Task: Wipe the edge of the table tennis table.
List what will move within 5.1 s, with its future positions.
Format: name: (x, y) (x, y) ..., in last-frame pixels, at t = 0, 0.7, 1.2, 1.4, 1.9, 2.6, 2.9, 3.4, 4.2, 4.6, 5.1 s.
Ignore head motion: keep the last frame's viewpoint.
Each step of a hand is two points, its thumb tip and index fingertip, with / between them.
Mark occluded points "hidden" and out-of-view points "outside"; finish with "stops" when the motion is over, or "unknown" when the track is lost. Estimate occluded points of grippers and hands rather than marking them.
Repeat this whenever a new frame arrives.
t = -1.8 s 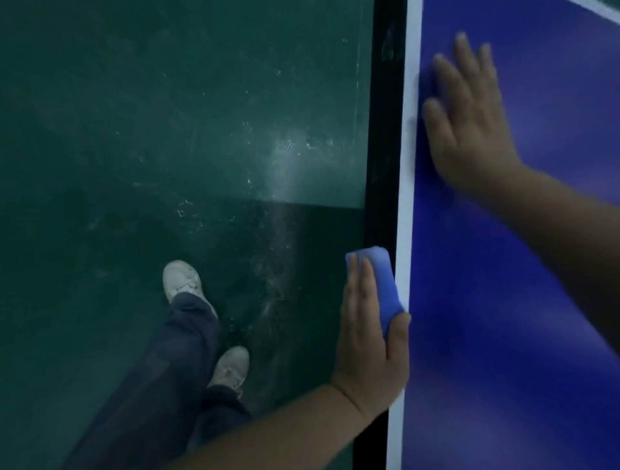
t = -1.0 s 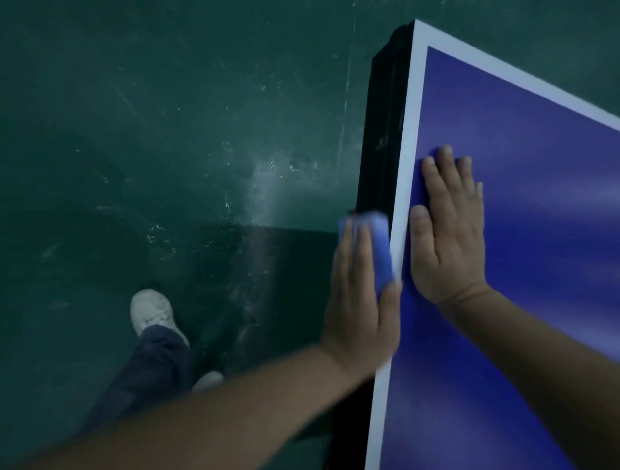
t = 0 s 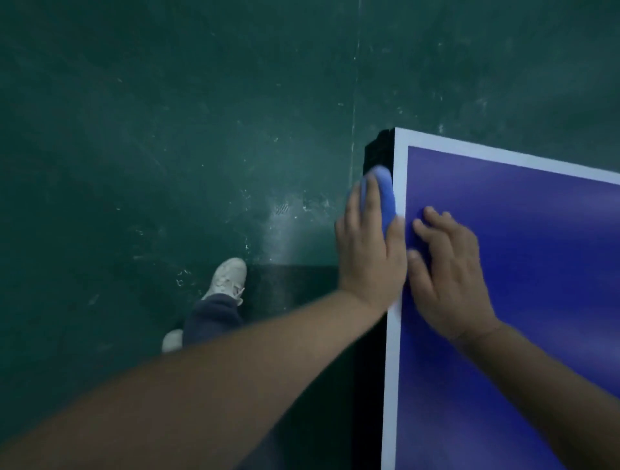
blue rag: (381, 199) (336, 175) (357, 114) (381, 110) (422, 128) (480, 143) (512, 156) (518, 156) (511, 147) (533, 158) (551, 159)
left hand: (398, 212)/(371, 175) (341, 171)/(334, 156) (350, 115)/(345, 98) (373, 111)/(370, 101) (427, 112)/(436, 117) (486, 141)/(487, 138) (519, 155)/(522, 147) (527, 158)/(526, 149) (515, 154)/(523, 142) (545, 162)/(550, 156) (563, 163)/(560, 160)
right hand: (414, 247)/(420, 216) (413, 166)/(425, 135) (412, 167)/(426, 134) (411, 165)/(423, 133) (457, 164)/(493, 171) (526, 175)/(550, 194) (530, 174)/(549, 194) (526, 176)/(544, 196) (522, 179)/(541, 196) (522, 179)/(541, 196) (595, 185)/(599, 201)

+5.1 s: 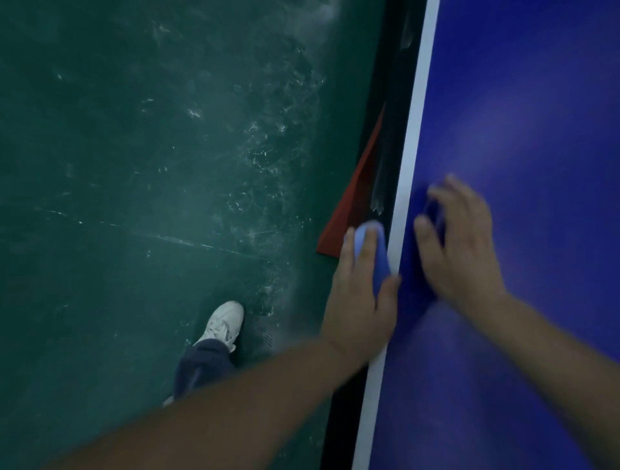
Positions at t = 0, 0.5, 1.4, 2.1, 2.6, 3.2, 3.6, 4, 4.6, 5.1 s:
blue rag: (375, 258) (374, 269) (394, 152) (403, 131) (415, 52) (422, 10) (412, 38) outside outside outside
left hand: (394, 271)/(370, 223) (394, 286)/(359, 240) (406, 163)/(376, 132) (415, 144)/(384, 109) (427, 55)/(397, 37) (437, 8)/outside (429, 52)/(406, 24) outside outside outside
right hand: (423, 217)/(433, 190) (429, 154)/(446, 125) (431, 153)/(447, 124) (429, 153)/(445, 128) (450, 2)/outside (453, 0)/outside (452, 1)/outside (452, 3)/outside (450, 6)/outside outside

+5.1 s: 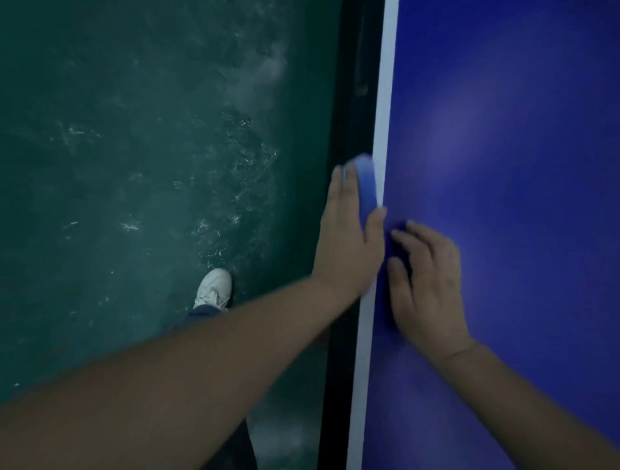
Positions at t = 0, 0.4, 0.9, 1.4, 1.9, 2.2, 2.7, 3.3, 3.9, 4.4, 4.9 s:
blue rag: (365, 190) (359, 223) (368, 116) (375, 26) outside (374, 18) outside outside outside outside outside
left hand: (375, 201)/(343, 164) (377, 241)/(347, 197) (379, 130)/(352, 89) (382, 40)/(355, 13) outside (396, 26)/(356, 7) outside outside outside outside outside
right hand: (396, 257)/(399, 230) (412, 101)/(421, 69) (409, 105)/(419, 73) (408, 105)/(418, 73) outside outside outside outside stops

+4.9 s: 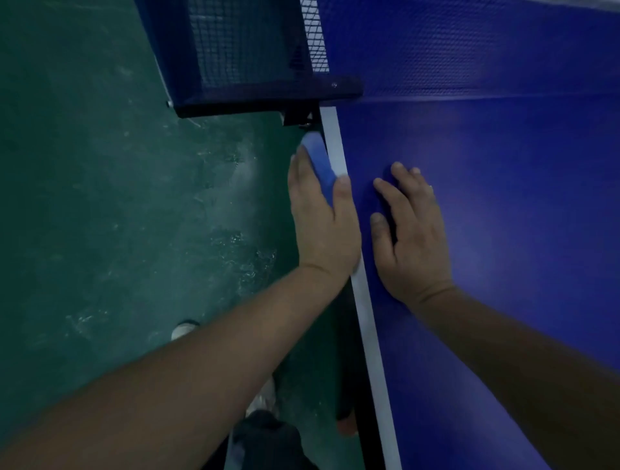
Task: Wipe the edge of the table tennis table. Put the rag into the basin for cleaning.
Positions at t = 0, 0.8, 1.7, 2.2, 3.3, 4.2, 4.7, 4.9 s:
blue rag: (321, 167) (374, 166) (374, 143) (359, 150) (418, 401) outside outside outside
left hand: (335, 177)/(300, 152) (415, 174)/(390, 138) (320, 143)/(300, 100) (308, 147)/(296, 104) (355, 349)/(388, 330) outside outside outside
right hand: (380, 212)/(381, 179) (435, 187)/(439, 157) (343, 144)/(347, 115) (319, 149)/(325, 113) (412, 375)/(435, 383) outside outside outside

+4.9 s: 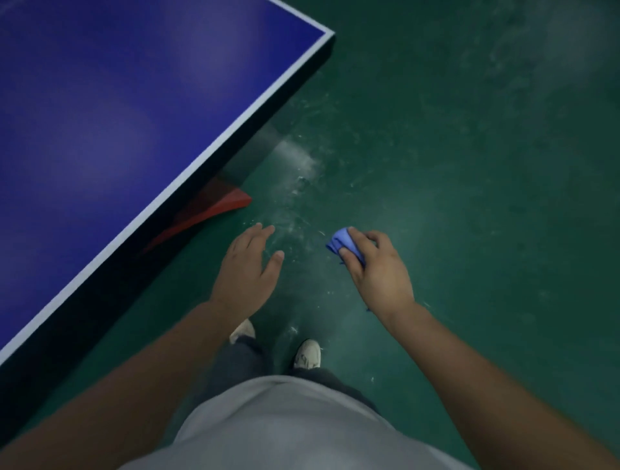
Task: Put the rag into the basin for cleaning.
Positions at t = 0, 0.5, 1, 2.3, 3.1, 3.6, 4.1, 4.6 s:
blue rag: (345, 247) (416, 152) (479, 53) outside outside outside outside outside
left hand: (278, 250)/(270, 226) (328, 131)/(326, 115) (411, 17)/(415, 5) outside outside outside outside outside
right hand: (345, 248)/(351, 229) (415, 143)/(424, 136) (478, 42)/(489, 44) outside outside outside outside outside

